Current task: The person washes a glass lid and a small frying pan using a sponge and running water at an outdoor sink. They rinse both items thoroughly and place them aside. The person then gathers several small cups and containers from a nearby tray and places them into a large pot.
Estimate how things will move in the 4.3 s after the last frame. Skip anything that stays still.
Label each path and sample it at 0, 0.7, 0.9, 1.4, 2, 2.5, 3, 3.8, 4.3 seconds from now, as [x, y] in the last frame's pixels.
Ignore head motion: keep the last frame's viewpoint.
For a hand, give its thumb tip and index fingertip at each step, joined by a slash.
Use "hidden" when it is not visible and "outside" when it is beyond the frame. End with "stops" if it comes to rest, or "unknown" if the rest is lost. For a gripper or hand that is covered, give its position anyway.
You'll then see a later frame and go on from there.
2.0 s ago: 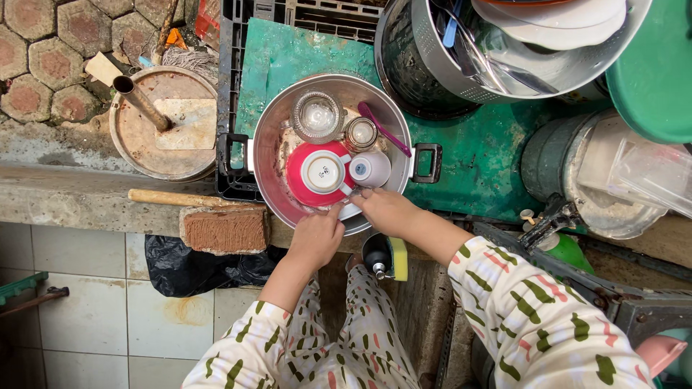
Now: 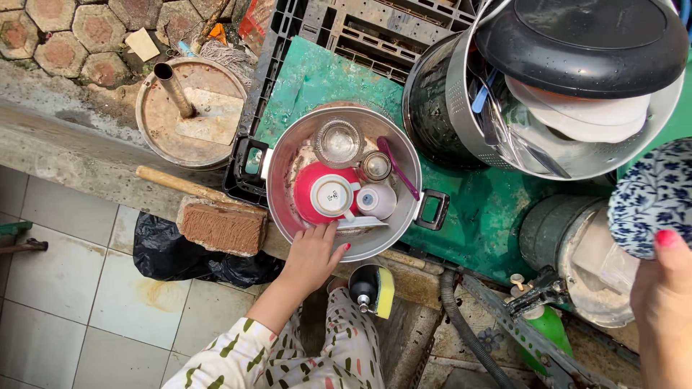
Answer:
left hand: [344, 247]/[333, 222] [324, 211]/[324, 186] [326, 211]/[326, 186] [328, 166]/[320, 126] [335, 165]/[330, 133] [316, 155]/[304, 132] [303, 168]/[299, 149] [323, 197]/[315, 178] [324, 213]/[311, 191]

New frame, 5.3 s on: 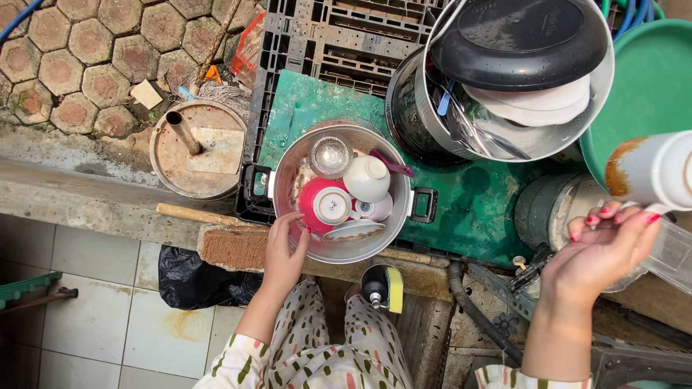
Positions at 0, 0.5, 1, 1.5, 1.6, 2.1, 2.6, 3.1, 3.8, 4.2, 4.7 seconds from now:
white mug with brown pattern: [652, 171] [334, 201] [330, 201] [328, 207] [330, 207] [339, 207] stops
round green plastic tray: [643, 97] [643, 97] [643, 97] [643, 97] [643, 97] [643, 97] outside outside outside outside outside
left hand: [306, 232]/[301, 216] [307, 208]/[308, 190] [323, 213]/[315, 191] [330, 218]/[315, 185] [334, 222]/[318, 188] [340, 231]/[310, 189] [358, 259]/[349, 234] [415, 278]/[412, 253] [459, 277]/[461, 250] [455, 280]/[451, 255] [438, 292]/[434, 265]
right hand: [633, 218]/[610, 224] [349, 228]/[340, 232] [344, 226]/[336, 231] [336, 234]/[333, 235] [340, 232]/[336, 233] [450, 227]/[465, 220] [595, 178]/[601, 167] outside outside outside [576, 168]/[595, 150]

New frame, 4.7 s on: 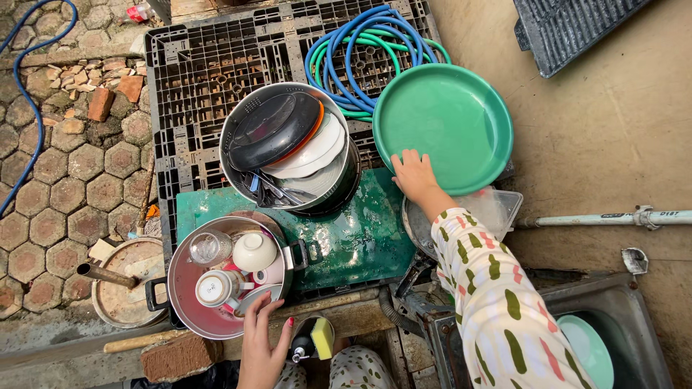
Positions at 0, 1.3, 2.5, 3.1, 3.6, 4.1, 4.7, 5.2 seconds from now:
left hand: [289, 323]/[280, 303] outside outside outside outside outside/[529, 376] [471, 370]/[487, 356] outside/[477, 384]
right hand: [395, 179]/[397, 161] outside outside outside outside outside [504, 358]/[484, 338] [467, 383]/[462, 366]

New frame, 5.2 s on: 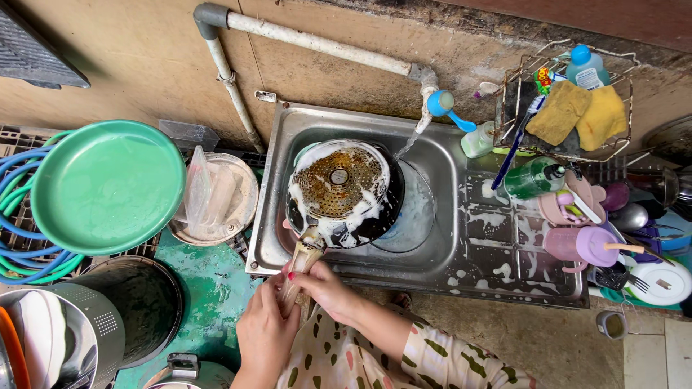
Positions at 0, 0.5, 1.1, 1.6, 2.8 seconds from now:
small black pan with wooden handle: [344, 192] [387, 172] [369, 136] [375, 140] [404, 170]
left hand: [292, 302]/[276, 277] [331, 274]/[314, 248] [342, 248]/[328, 235] [359, 253]/[344, 242] [423, 184]/[425, 151]
right hand: [291, 276]/[283, 272] [335, 249]/[326, 241] [339, 227]/[331, 220] [354, 225]/[348, 220] [427, 246]/[420, 250]

